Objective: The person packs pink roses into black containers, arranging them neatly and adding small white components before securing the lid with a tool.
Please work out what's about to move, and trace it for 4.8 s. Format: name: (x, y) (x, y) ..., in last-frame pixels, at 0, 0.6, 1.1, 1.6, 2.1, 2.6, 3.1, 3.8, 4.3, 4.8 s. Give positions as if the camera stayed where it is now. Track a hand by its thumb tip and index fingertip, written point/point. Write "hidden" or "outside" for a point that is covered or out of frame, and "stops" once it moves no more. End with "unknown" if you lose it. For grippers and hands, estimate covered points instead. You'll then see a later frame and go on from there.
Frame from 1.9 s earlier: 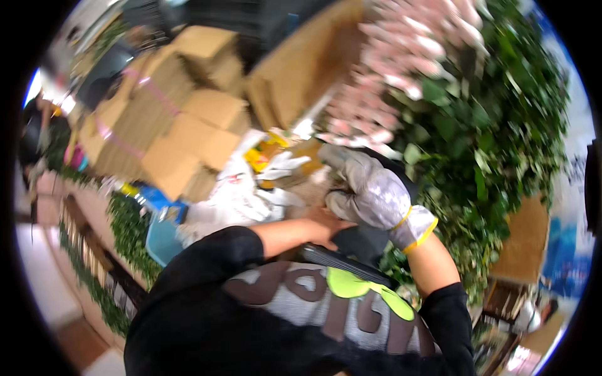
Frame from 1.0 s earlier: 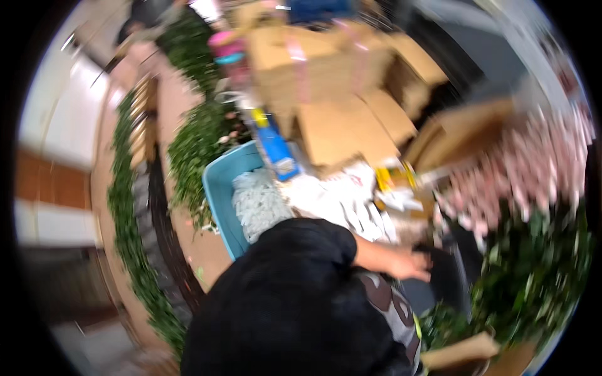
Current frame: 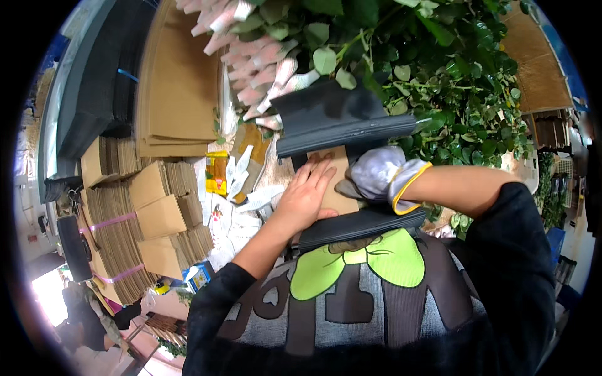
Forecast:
small brown cardboard piece: (333, 180) (333, 183) (332, 179) (332, 181) (335, 167) stops
pink rose with leafy stem: hidden hidden hidden (498, 120) (373, 197) (378, 198) (364, 201) stops
small bunch of pink roses: hidden hidden hidden hidden hidden (484, 87) (398, 168) (361, 177) (386, 176) (385, 168)
white mesh bud sleeve: hidden hidden hidden (447, 158) (325, 207) (327, 207) hidden hidden hidden hidden
left hand: (332, 211)/(332, 169) (332, 200)/(332, 193) (333, 194)/(334, 188) (326, 196)/(327, 190) (314, 213)/(325, 196) (314, 217)/(319, 198) (319, 206)/(323, 188) (318, 211)/(322, 187) (320, 200)/(323, 189) (319, 195)/(316, 167)
right hand: (357, 187)/(368, 181) (409, 37)/(396, 4) (418, 38)/(399, 19) (548, 129)/(542, 107) (441, 94)/(431, 67) (508, 97)/(507, 85) (454, 157)/(438, 136) (377, 186)/(375, 179) (429, 174)/(428, 169) (398, 110)/(395, 107)

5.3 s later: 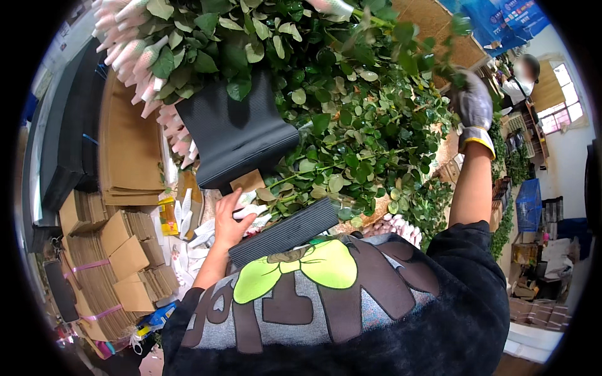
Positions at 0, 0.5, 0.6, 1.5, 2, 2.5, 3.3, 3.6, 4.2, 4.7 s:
small bunch of pink roses: (301, 179) (295, 188) (293, 190) (291, 194) (277, 199) (274, 197) (270, 197) (271, 199) (269, 201) (274, 199)
pink rose with leafy stem: (400, 33) (293, 165) (292, 165) (280, 174) (263, 177) (246, 179) stops
white mesh bud sleeve: hidden (256, 223) (256, 223) (256, 223) (256, 223) (256, 223) (260, 224) (263, 226) (244, 235) hidden
left hand: (254, 217)/(239, 190) (258, 215)/(248, 193) (258, 216)/(248, 193) (255, 217)/(249, 193) (254, 212)/(238, 189) (229, 198)/(228, 196) (246, 236)/(245, 231) (233, 239)/(232, 234) (219, 240)/(218, 236) (255, 239)/(249, 213)
right hand: (453, 78)/(452, 70) (352, 150)/(342, 140) (350, 150)/(340, 140) (330, 155)/(325, 145) (273, 205)/(248, 191) (276, 214)/(248, 192) (279, 211)/(256, 195) (286, 208)/(265, 193) (280, 206)/(260, 194) (267, 184)/(256, 177)

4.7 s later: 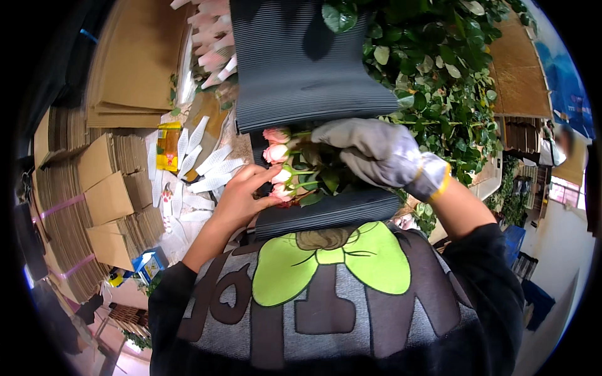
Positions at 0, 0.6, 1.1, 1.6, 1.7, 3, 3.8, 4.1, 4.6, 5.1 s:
left hand: (276, 203)/(279, 170) (282, 196)/(286, 164) (288, 198)/(288, 165) (290, 200)/(288, 165) (291, 200)/(289, 168) (284, 163)/(291, 153) (275, 168)/(282, 158) (278, 167)/(284, 157) (280, 161)/(284, 138) (273, 163)/(278, 140)
right hand: (331, 151)/(316, 135) (316, 182)/(311, 176) (324, 177)/(322, 172) (311, 172)/(314, 170) (308, 174)/(310, 174) (319, 140)/(327, 138) (327, 157)/(316, 145) (315, 149)/(317, 145) (278, 129)/(274, 109) unknown

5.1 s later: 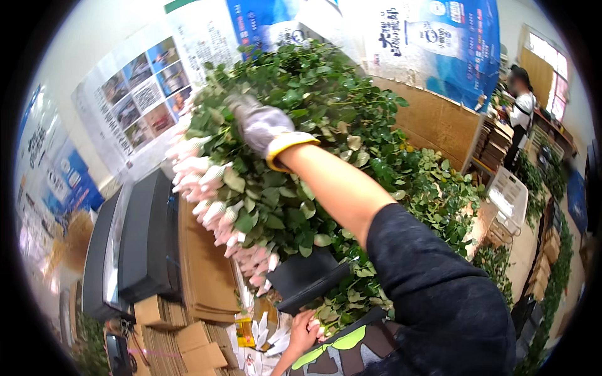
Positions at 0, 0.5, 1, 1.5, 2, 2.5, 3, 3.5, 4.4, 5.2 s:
pink rose with leafy stem: hidden (235, 112) (157, 154) (340, 294) (334, 301) (351, 281) (322, 298) stops
white mesh bud sleeve: hidden hidden (86, 211) (303, 310) (316, 315) (326, 313) (329, 314) (289, 328) (279, 345) (279, 345)
left hand: (317, 326)/(314, 312) (317, 326)/(313, 312) (319, 323)/(315, 308) (320, 323)/(316, 308) (321, 325)/(316, 312) (311, 318)/(314, 310) (318, 323)/(314, 313) (285, 333)/(280, 325) (330, 333)/(319, 318) (328, 333)/(317, 319)
right hand: (248, 116)/(243, 105) (256, 128)/(253, 121) (209, 147)/(192, 133) (360, 275)/(345, 273) (335, 305)/(330, 303) (353, 287)/(353, 287) (334, 298)/(318, 299) (339, 298)/(321, 295) (329, 315)/(330, 315) (328, 335)/(319, 338)

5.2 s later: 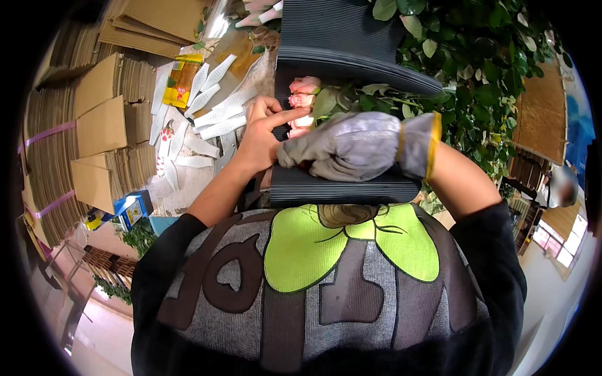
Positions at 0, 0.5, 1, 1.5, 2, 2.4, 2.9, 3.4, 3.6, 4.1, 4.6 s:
black corrugated wrapping sheet: (350, 70) (350, 70) (350, 70) (350, 70) (402, 57) (361, 92) (333, 122) (345, 125) (351, 134) (360, 94) (363, 95)
small brown cardboard piece: hidden hidden hidden hidden (92, 185) (92, 185) (92, 185) (93, 195) (127, 161) (315, 116) (322, 123)
small bunch of pink roses: (325, 120) (341, 132) (331, 134) (341, 131) (347, 127) hidden hidden hidden hidden hidden hidden
pink rose with leafy stem: (339, 88) (339, 88) (326, 87) (339, 93) (339, 93) hidden hidden hidden hidden hidden hidden
left hand: (303, 144)/(304, 112) (303, 146)/(304, 113) (300, 148)/(302, 118) (302, 144)/(303, 115) (299, 142)/(302, 114) (273, 146)/(283, 122) (287, 170)/(295, 153) (299, 159)/(303, 148) (295, 161)/(300, 148) (277, 170)/(290, 155) (305, 157)/(328, 98)
right hand: (320, 162)/(301, 157) (398, 148)/(393, 138) (319, 110)/(320, 99) (450, 59)/(455, 41) (449, 82)/(435, 57) (319, 152)/(288, 115) (378, 197)/(372, 159) (95, 200)/(73, 214) (137, 156)/(103, 167) (322, 116)/(327, 122) (344, 128)/(352, 126)

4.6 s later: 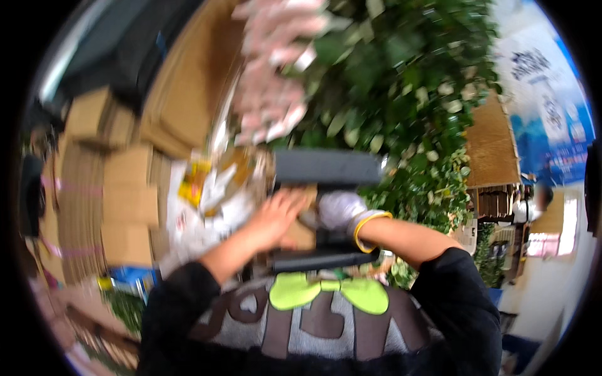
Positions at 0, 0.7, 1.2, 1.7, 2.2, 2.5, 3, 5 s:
small brown cardboard piece: (301, 218) (300, 215) (300, 215) (310, 218) (323, 223) stops
small bunch of pink roses: hidden hidden (439, 44) (435, 129) (362, 206) (349, 210) (350, 222) hidden
left hand: (291, 243)/(303, 200) (294, 262)/(298, 244) (281, 253)/(288, 238) (303, 237)/(298, 218) (281, 233)/(282, 215) (281, 238)/(286, 223) (278, 229)/(279, 221) (286, 221)/(288, 214)
right hand: (317, 220)/(324, 217) (441, 36)/(436, 28) (433, 39)/(430, 29) (446, 152)/(447, 143) (401, 224)/(396, 207) (384, 203)/(380, 194) (382, 230)/(380, 220) (370, 146)/(376, 144)

